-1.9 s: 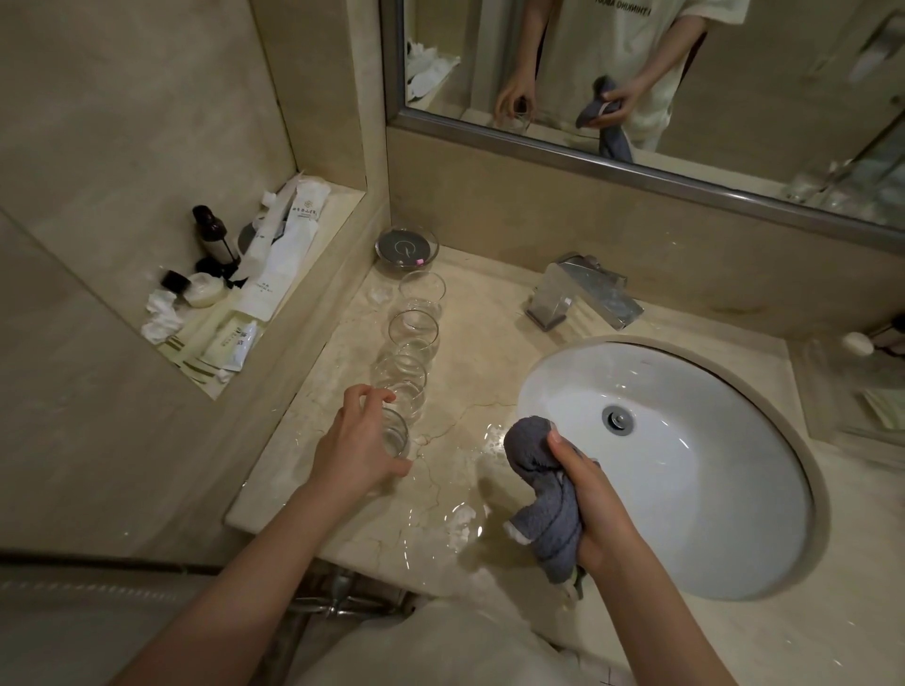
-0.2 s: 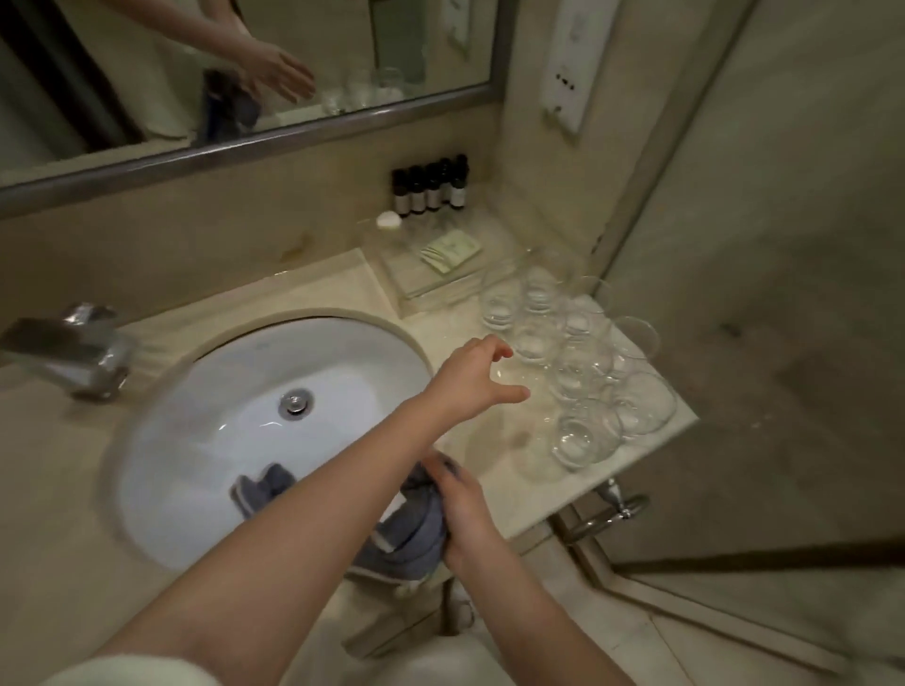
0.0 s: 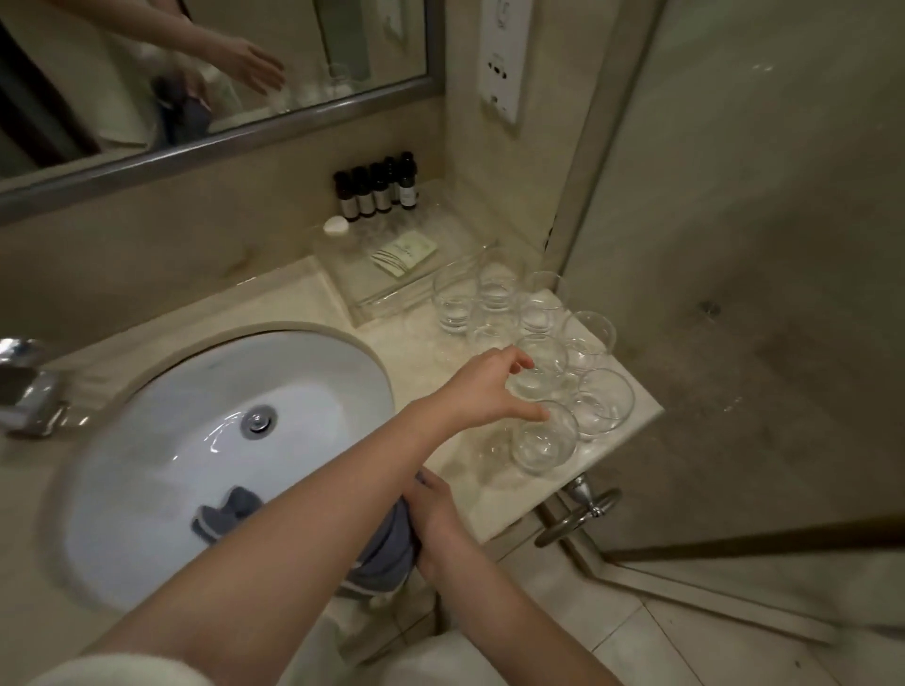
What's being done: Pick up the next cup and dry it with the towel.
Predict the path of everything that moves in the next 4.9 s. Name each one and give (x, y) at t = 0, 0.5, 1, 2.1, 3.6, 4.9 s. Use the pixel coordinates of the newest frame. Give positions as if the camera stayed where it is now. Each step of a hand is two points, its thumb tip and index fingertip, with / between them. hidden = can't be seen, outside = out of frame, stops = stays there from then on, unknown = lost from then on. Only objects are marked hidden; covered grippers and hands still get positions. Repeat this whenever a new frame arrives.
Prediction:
blue-gray towel: (385, 552) (289, 516) (382, 541) outside outside outside
clear glass cup: (543, 437) (548, 434) (478, 395) outside outside outside
left hand: (548, 413)/(530, 365) (552, 481)/(554, 401) (497, 432)/(475, 358) outside outside outside
right hand: (383, 481)/(381, 485) (392, 442)/(392, 450) (395, 469)/(390, 469) outside outside outside

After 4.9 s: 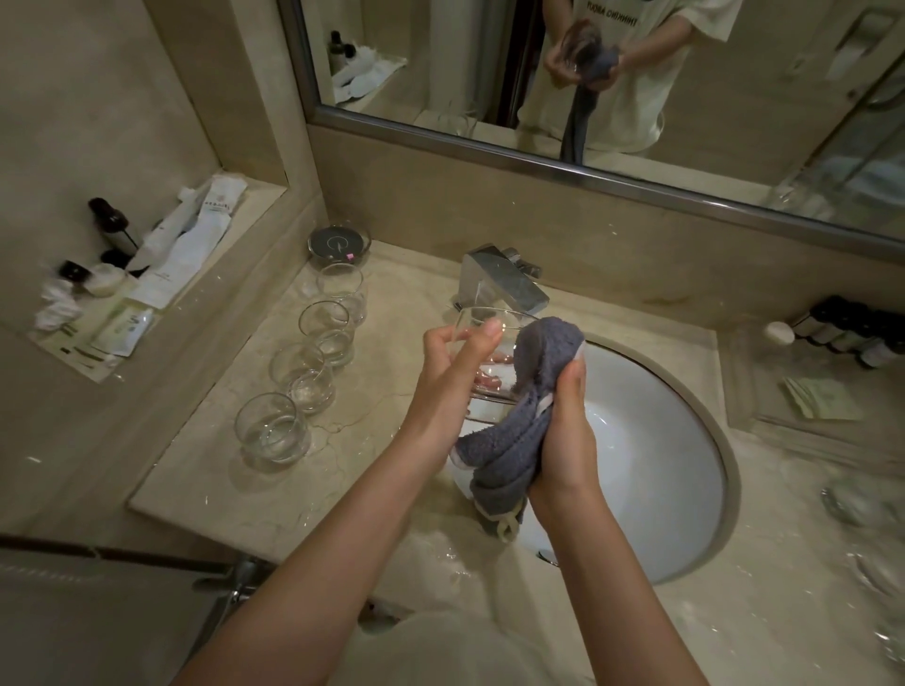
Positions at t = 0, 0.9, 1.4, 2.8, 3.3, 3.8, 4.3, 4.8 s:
blue-gray towel: (518, 424) (529, 423) (560, 423) (552, 506) (552, 512) (553, 509) (556, 515) (545, 500)
clear glass cup: (491, 358) (506, 354) (514, 376) (522, 426) (529, 430) (522, 430) (522, 438) (512, 420)
left hand: (510, 323)/(489, 327) (522, 311)/(481, 317) (555, 339)/(546, 330) (522, 380)/(510, 385) (533, 377)/(527, 383) (513, 367)/(514, 377) (507, 377)/(504, 388) (505, 353)/(499, 370)
right hand: (564, 355)/(527, 345) (577, 343)/(577, 312) (601, 345)/(589, 324) (508, 450)/(515, 447) (526, 458)/(504, 436) (523, 430)/(503, 432) (543, 447)/(500, 434) (530, 388)/(496, 426)

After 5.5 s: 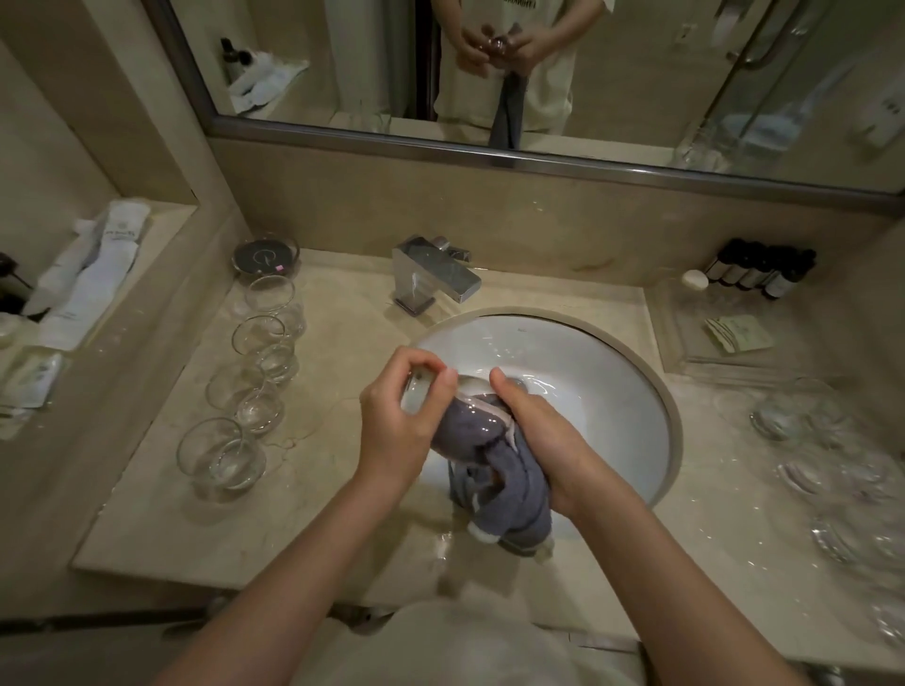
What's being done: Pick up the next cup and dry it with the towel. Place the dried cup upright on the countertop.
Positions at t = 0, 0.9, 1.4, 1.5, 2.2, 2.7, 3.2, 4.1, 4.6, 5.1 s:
blue-gray towel: (499, 474) (476, 461) (499, 468) (493, 477) (477, 441) (461, 442) (441, 431) (434, 435) (431, 438) (421, 447)
clear glass cup: (464, 416) (445, 399) (438, 430) (423, 449) (343, 342) (325, 310) (318, 313) stops
left hand: (449, 366)/(447, 376) (420, 339)/(430, 353) (461, 341)/(474, 387) (462, 394)/(470, 425) (362, 346)/(349, 311) (344, 329)/(329, 282) (334, 333)/(327, 283) (330, 332)/(308, 284) (323, 315)/(286, 271) (292, 346)/(252, 316)
right hand: (483, 372)/(457, 411) (471, 355)/(431, 387) (463, 373)/(431, 396) (440, 388)/(415, 414) (502, 366)/(461, 373) (480, 381)/(449, 394) (468, 380)/(436, 384) (461, 386)/(428, 385) (457, 389)/(423, 392) (444, 397)/(411, 404)

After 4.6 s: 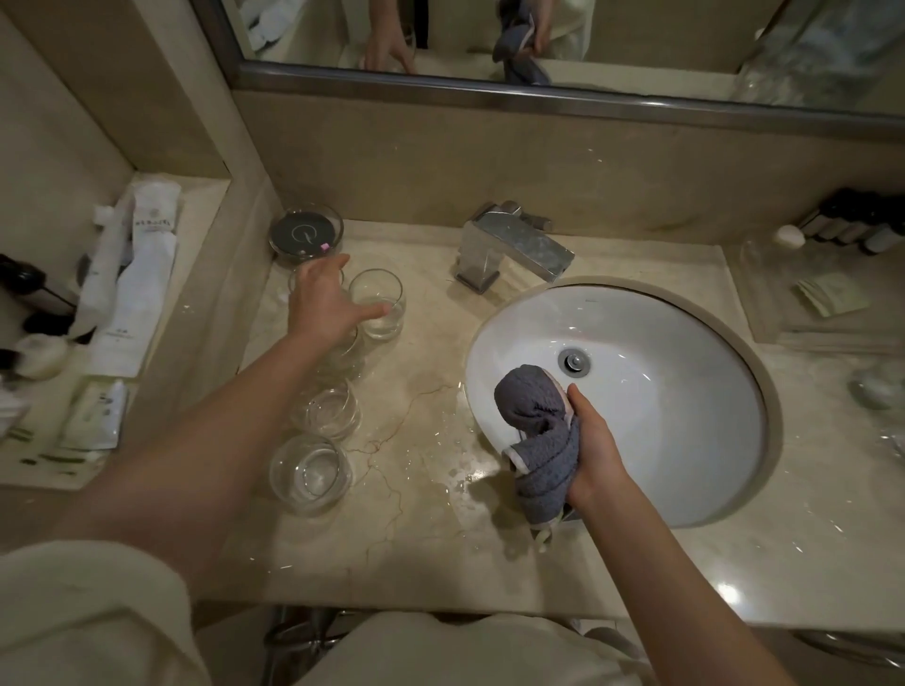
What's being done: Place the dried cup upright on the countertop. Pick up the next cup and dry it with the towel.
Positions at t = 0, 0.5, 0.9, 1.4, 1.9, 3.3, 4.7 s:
blue-gray towel: (543, 443) (530, 451) (530, 451) (529, 454) (524, 456) (519, 459) (752, 528)
clear glass cup: (310, 472) (310, 472) (310, 472) (310, 472) (310, 472) (274, 476) hidden
clear glass cup: (328, 406) (328, 406) (328, 406) (328, 406) (298, 398) stops
clear glass cup: (341, 349) (331, 340) (313, 340) stops
left hand: (394, 304)/(343, 254) (364, 342)/(311, 309) (343, 341)/(291, 311) (370, 394)/(282, 348) (337, 404)/(278, 372) (332, 477)/(263, 439) outside
right hand: (565, 385)/(529, 392) (548, 395)/(513, 404) (552, 398)/(512, 403) (542, 399)/(511, 413) (537, 405)/(509, 420) (538, 410)/(501, 426) (815, 478)/(759, 478)

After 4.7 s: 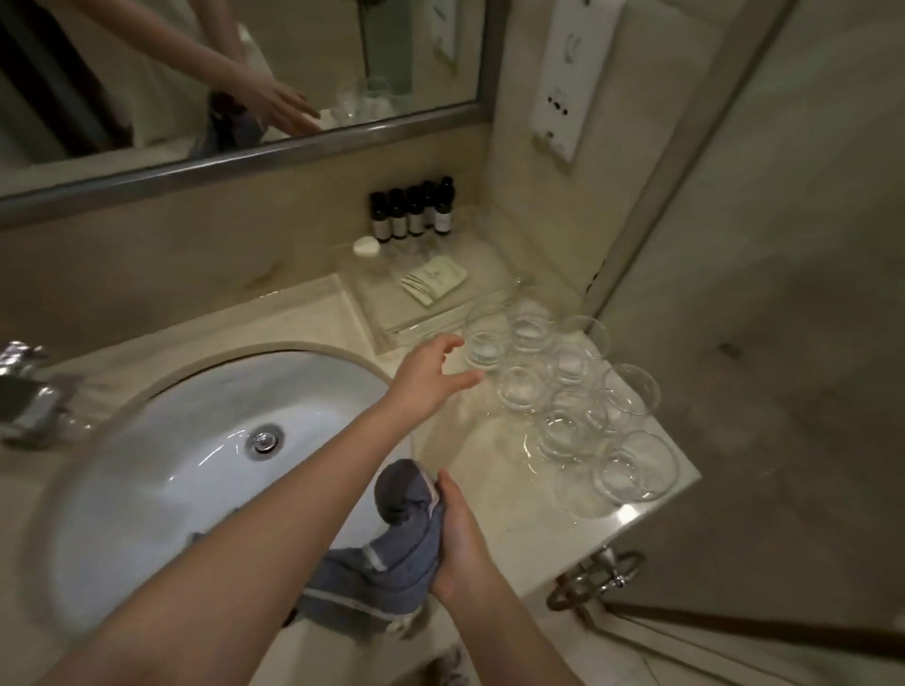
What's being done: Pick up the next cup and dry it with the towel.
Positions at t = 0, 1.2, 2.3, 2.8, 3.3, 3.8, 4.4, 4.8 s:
blue-gray towel: (393, 559) (385, 524) (216, 583) (223, 579) (204, 585) (199, 607) (243, 568) (254, 546)
clear glass cup: (488, 337) (337, 337) (226, 439) (212, 450) (214, 425) (186, 444) (211, 427) (225, 425)
left hand: (486, 374)/(463, 339) (351, 340)/(318, 302) (122, 415)/(164, 419) (128, 436)/(210, 415) (176, 418)/(168, 390) (140, 441)/(136, 413) (241, 453)/(169, 406) (194, 433)/(202, 398)
right hand: (428, 475)/(406, 493) (440, 412)/(404, 426) (211, 466)/(231, 391) (225, 433)/(241, 367) (218, 429)/(248, 349) (194, 421)/(208, 345) (246, 396)/(276, 336) (263, 398)/(281, 344)

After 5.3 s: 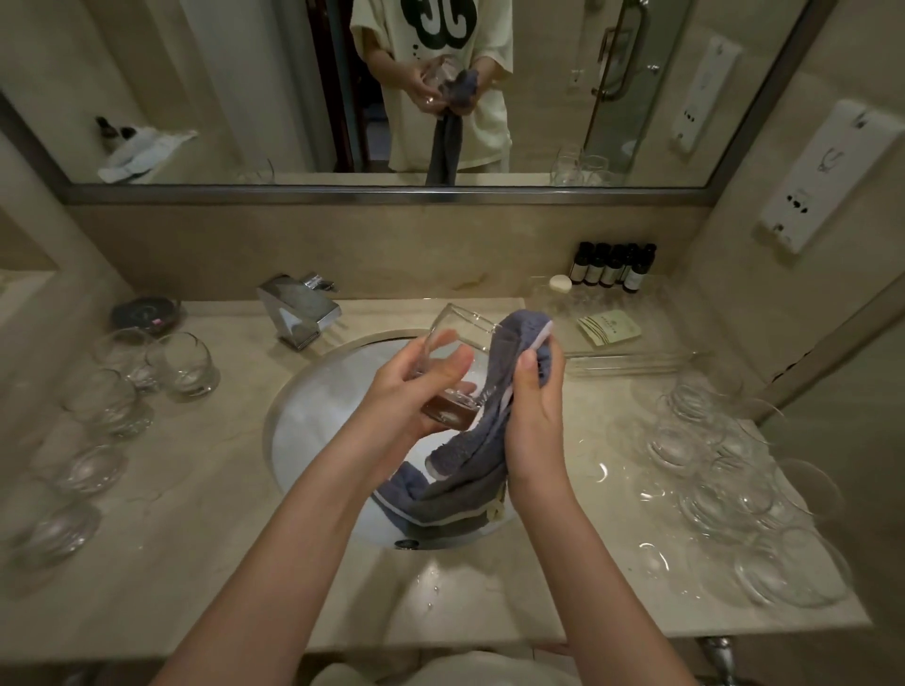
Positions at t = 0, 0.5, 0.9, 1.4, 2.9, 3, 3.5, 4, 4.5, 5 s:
blue-gray towel: (474, 453) (460, 477) (456, 499) (461, 488) (468, 486) (457, 490) (465, 484) (470, 491) (388, 486) (255, 518)
clear glass cup: (457, 365) (414, 374) (446, 386) (444, 397) (443, 407) (444, 405) (443, 407) (447, 422) (348, 432) (219, 426)
left hand: (475, 352)/(466, 333) (387, 311)/(401, 336) (441, 319)/(434, 341) (431, 321)/(435, 369) (422, 348)/(432, 366) (413, 335)/(436, 376) (425, 338)/(443, 385) (429, 361)/(437, 380) (305, 393)/(325, 397) (203, 369)/(213, 384)
right hand: (521, 346)/(523, 326) (438, 383)/(433, 351) (412, 409)/(400, 392) (446, 365)/(415, 407) (466, 366)/(429, 403) (454, 371)/(429, 407) (475, 370)/(434, 410) (475, 383)/(436, 417) (364, 386)/(332, 430) (152, 477)/(172, 420)

